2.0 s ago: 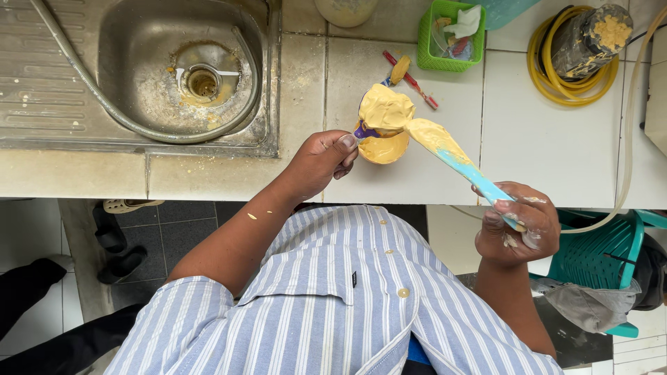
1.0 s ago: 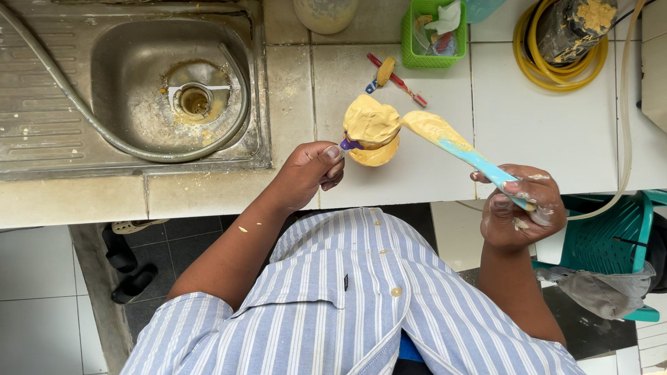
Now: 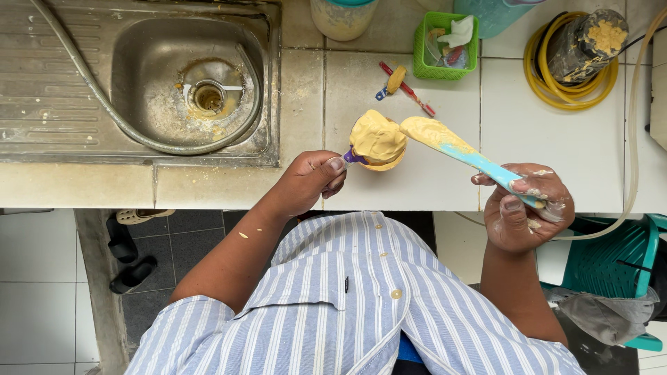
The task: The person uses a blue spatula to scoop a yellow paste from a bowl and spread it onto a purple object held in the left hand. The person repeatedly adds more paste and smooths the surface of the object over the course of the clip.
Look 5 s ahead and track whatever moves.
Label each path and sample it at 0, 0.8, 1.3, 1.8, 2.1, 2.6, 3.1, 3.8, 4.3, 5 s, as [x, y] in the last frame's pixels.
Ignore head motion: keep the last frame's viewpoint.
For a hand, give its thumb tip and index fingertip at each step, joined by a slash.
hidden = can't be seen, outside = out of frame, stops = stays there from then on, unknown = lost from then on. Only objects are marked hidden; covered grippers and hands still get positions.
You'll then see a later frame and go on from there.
blue spatula: [469, 157] [460, 151] [465, 159] [464, 151] [466, 149] [464, 137] [472, 150] [476, 159] [486, 154] [449, 152]
purple dental impression tray with yellow paste: [374, 141] [379, 155] [378, 153] [381, 155] [381, 160] [371, 167] [385, 164] [377, 162] [368, 144] [380, 130]
left hand: [339, 160]/[329, 184] [343, 170]/[332, 192] [342, 169]/[331, 191] [342, 172]/[330, 194] [344, 175]/[330, 197] [334, 177]/[323, 199] [347, 176]/[331, 198] [339, 170]/[322, 194] [335, 160]/[320, 184] [348, 145]/[335, 167]
right hand: [508, 199]/[518, 183] [506, 185]/[517, 169] [515, 189]/[525, 175] [515, 181]/[522, 166] [519, 175]/[522, 161] [525, 155]/[510, 152] [536, 158]/[521, 157] [539, 163]/[525, 162] [539, 152]/[524, 152] [493, 148]/[483, 148]

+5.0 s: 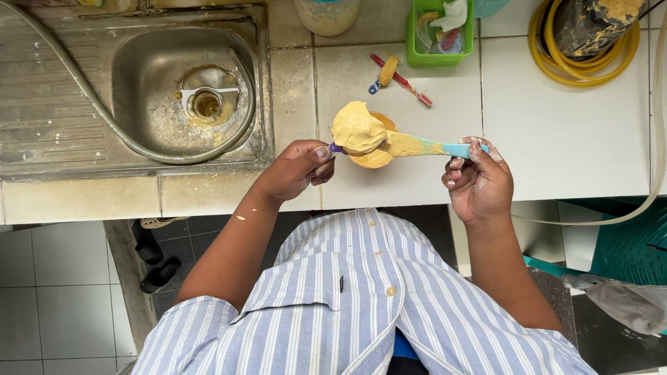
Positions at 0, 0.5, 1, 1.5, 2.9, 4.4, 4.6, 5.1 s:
blue spatula: [432, 148] [442, 143] [447, 142] [436, 119] [369, 148] [378, 141] [387, 133] [381, 147]
purple dental impression tray with yellow paste: [356, 131] [358, 131] [359, 135] [350, 140] [323, 133] [326, 132] [327, 133] [332, 132]
left hand: [325, 149]/[315, 170] [326, 148]/[315, 170] [327, 152]/[317, 173] [316, 158]/[304, 179] [298, 154]/[289, 174] [301, 153]/[293, 172] [302, 153]/[294, 171] [309, 154]/[303, 174]
right hand: [477, 141]/[467, 142] [492, 138]/[480, 140] [498, 137]/[486, 139] [487, 127]/[479, 126] [386, 150]/[387, 146] [397, 144]/[397, 141] [402, 139]/[403, 136] [401, 146]/[400, 143]

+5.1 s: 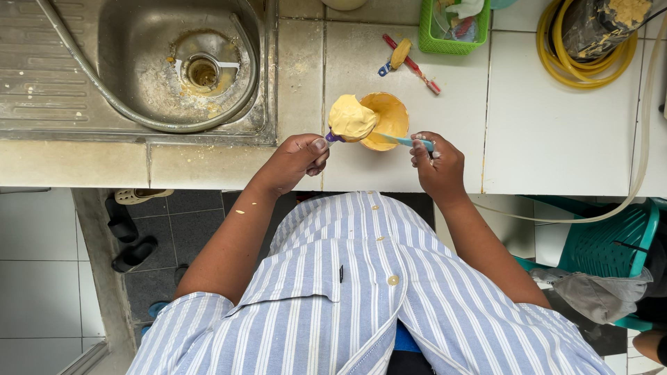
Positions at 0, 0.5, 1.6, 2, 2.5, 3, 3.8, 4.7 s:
blue spatula: [398, 140] [406, 134] [432, 130] [444, 139] [450, 155] [439, 163] [460, 151] [475, 157]
purple dental impression tray with yellow paste: [351, 120] [361, 112] [374, 110] [374, 112] [373, 114] [377, 111] [387, 124] [385, 123]
left hand: [325, 141]/[316, 162] [340, 134]/[338, 155] [347, 133]/[343, 156] [346, 134]/[341, 159] [345, 136]/[340, 161] [347, 136]/[340, 161] [358, 144]/[349, 170] [354, 144]/[348, 169]
right hand: [420, 140]/[418, 137] [428, 124]/[423, 126] [474, 163]/[480, 152] [482, 174]/[488, 163] [480, 187]/[488, 176] [473, 191]/[481, 184] [495, 180]/[505, 170] [524, 189]/[532, 178]

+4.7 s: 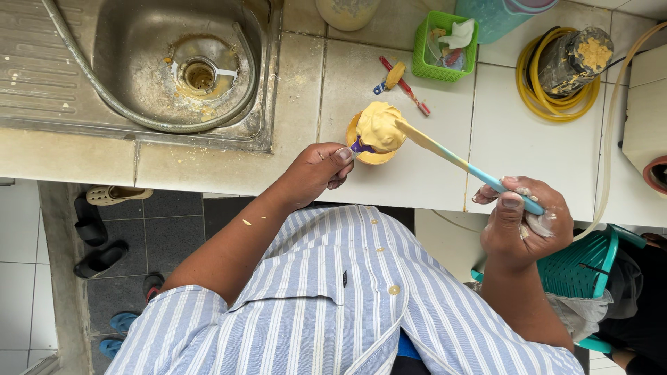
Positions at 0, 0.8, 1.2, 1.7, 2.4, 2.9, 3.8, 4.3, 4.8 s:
blue spatula: [464, 165] [440, 148] [434, 166] [460, 140] [392, 145] [392, 139] [458, 138] [439, 138] [443, 143]
purple dental impression tray with yellow paste: [378, 130] [382, 137] [379, 131] [369, 113] [356, 111] [353, 106] [387, 121] [387, 123] [389, 127]
left hand: [348, 149]/[340, 174] [350, 155]/[342, 178] [348, 151]/[340, 175] [340, 138]/[334, 162] [334, 134]/[332, 158] [332, 130]/[332, 152] [360, 144]/[354, 168] stops
right hand: [508, 194]/[514, 185] [474, 176]/[484, 176] [460, 188]/[477, 193] [489, 149]/[488, 145] [417, 139]/[410, 140] [419, 134]/[412, 132] [499, 164]/[504, 155] [477, 169]/[485, 171] [483, 167]/[491, 172]

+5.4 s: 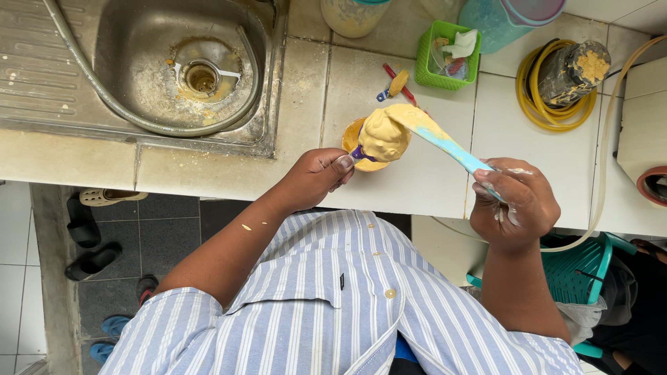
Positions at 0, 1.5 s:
blue spatula: [446, 145] [432, 161]
purple dental impression tray with yellow paste: [381, 138] [375, 125]
right hand: [481, 167]/[492, 171] [464, 191]/[469, 197]

